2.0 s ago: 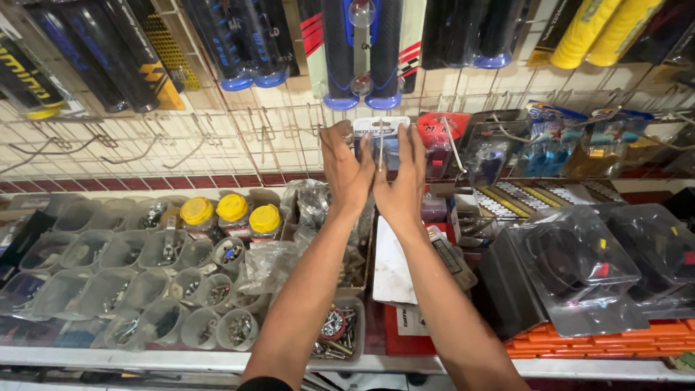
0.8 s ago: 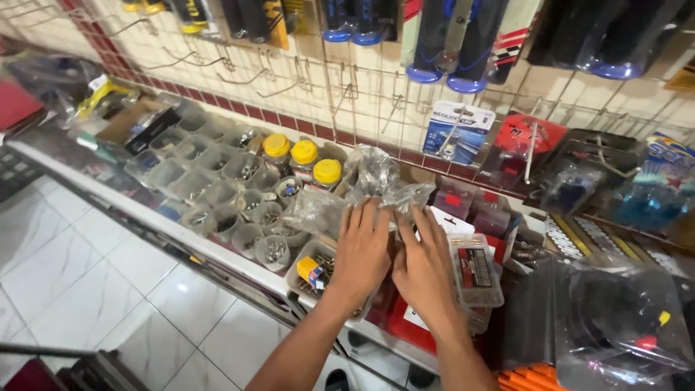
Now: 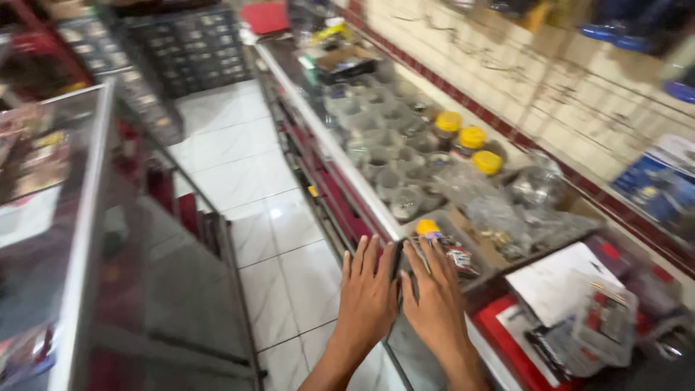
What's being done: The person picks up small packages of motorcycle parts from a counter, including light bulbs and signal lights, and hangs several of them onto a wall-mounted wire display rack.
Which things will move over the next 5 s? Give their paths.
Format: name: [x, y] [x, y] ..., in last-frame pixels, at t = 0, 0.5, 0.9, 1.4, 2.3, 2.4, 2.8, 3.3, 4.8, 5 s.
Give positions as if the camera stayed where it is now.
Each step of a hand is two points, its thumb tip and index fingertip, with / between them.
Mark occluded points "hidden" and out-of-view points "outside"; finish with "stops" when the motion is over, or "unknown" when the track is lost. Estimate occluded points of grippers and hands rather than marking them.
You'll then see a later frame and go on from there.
left hand: [396, 277]/[388, 244] outside/[269, 360] outside outside outside outside outside outside outside outside
right hand: [404, 274]/[408, 242] [295, 382]/[294, 343] outside outside outside outside outside outside outside outside

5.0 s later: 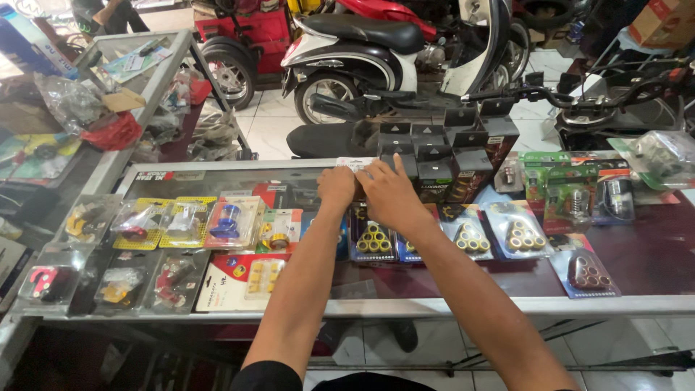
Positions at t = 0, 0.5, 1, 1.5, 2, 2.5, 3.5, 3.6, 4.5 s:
blue and white Neolux LED bulb pack: [356, 174] [355, 172] [330, 156] [349, 175] [369, 208] [371, 237] [388, 242] [391, 240] [437, 266]
left hand: [348, 175]/[343, 176] [348, 177]/[333, 173] [342, 172]/[307, 161] [367, 198]/[325, 179] [371, 218]/[354, 206] [366, 225]/[363, 237] [369, 271]/[368, 263] [372, 270]/[370, 267] [418, 314]/[419, 303]
right hand: [374, 200]/[360, 173] [371, 201]/[362, 184] [353, 185]/[350, 156] [372, 172]/[370, 153] [386, 204]/[388, 197] [380, 226]/[379, 237] [424, 216]/[417, 214] [424, 212]/[420, 206] [453, 229]/[447, 229]

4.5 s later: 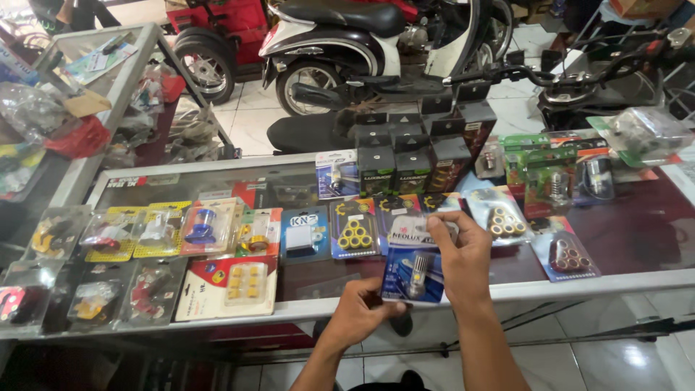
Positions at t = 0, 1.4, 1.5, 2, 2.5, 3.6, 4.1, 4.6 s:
blue and white Neolux LED bulb pack: [418, 260] outside outside outside outside hidden hidden hidden
left hand: [402, 309]/[402, 297] outside/[476, 363] outside/[481, 377] outside outside unknown
right hand: [431, 222]/[426, 222] [482, 361]/[479, 358] [488, 381]/[483, 375] outside outside unknown

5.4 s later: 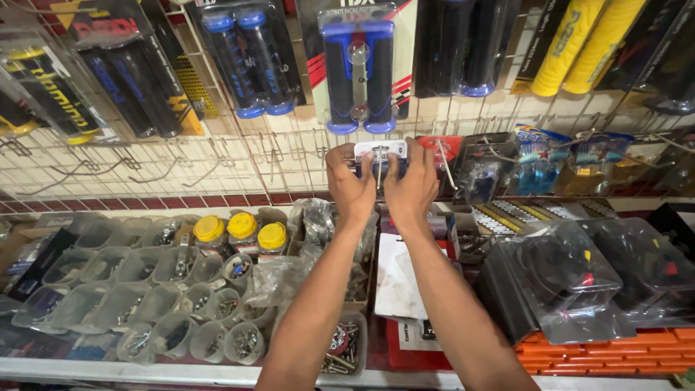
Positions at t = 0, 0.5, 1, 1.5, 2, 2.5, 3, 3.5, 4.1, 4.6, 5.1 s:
left hand: [369, 157]/[351, 149] [372, 174]/[345, 158] [366, 255]/[344, 232] [354, 363]/[323, 344] outside outside unknown
right hand: [393, 157]/[409, 140] [395, 171]/[415, 144] [379, 251]/[381, 225] [371, 337]/[361, 312] outside outside outside unknown

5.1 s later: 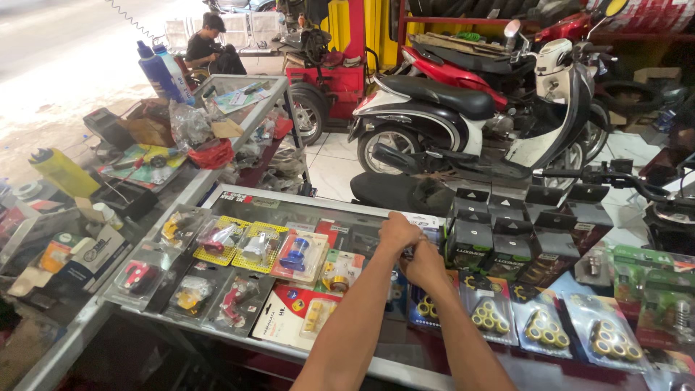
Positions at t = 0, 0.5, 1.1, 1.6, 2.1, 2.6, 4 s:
blue and white Neolux LED bulb pack: [421, 231] [413, 230] [406, 223] [427, 291] [482, 366] outside hidden
left hand: [416, 228]/[393, 219] [404, 227]/[394, 225] [391, 218]/[389, 215] [419, 269]/[417, 265] [474, 345]/[479, 335] outside unknown
right hand: [400, 256]/[410, 241] [401, 249]/[407, 241] [419, 228]/[432, 207] [442, 290]/[446, 279] [509, 357]/[506, 350] outside unknown

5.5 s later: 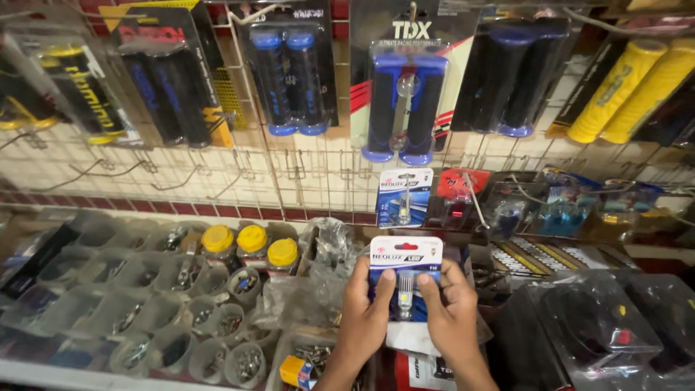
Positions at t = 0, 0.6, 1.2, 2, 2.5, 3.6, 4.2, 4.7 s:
blue and white Neolux LED bulb pack: [405, 278] [400, 236] [404, 199] stops
left hand: [391, 270]/[393, 266] [392, 219]/[390, 217] [400, 196]/[378, 181] [402, 198]/[383, 179] [399, 199]/[378, 175] [401, 201]/[378, 177] [392, 197]/[377, 179] [396, 202]/[374, 178]
right hand: [421, 275]/[418, 265] [416, 234]/[415, 230] [419, 201]/[428, 190] [420, 207]/[435, 181] [417, 208]/[433, 182] [417, 208]/[434, 183] [421, 207]/[437, 183] [421, 211]/[440, 186]

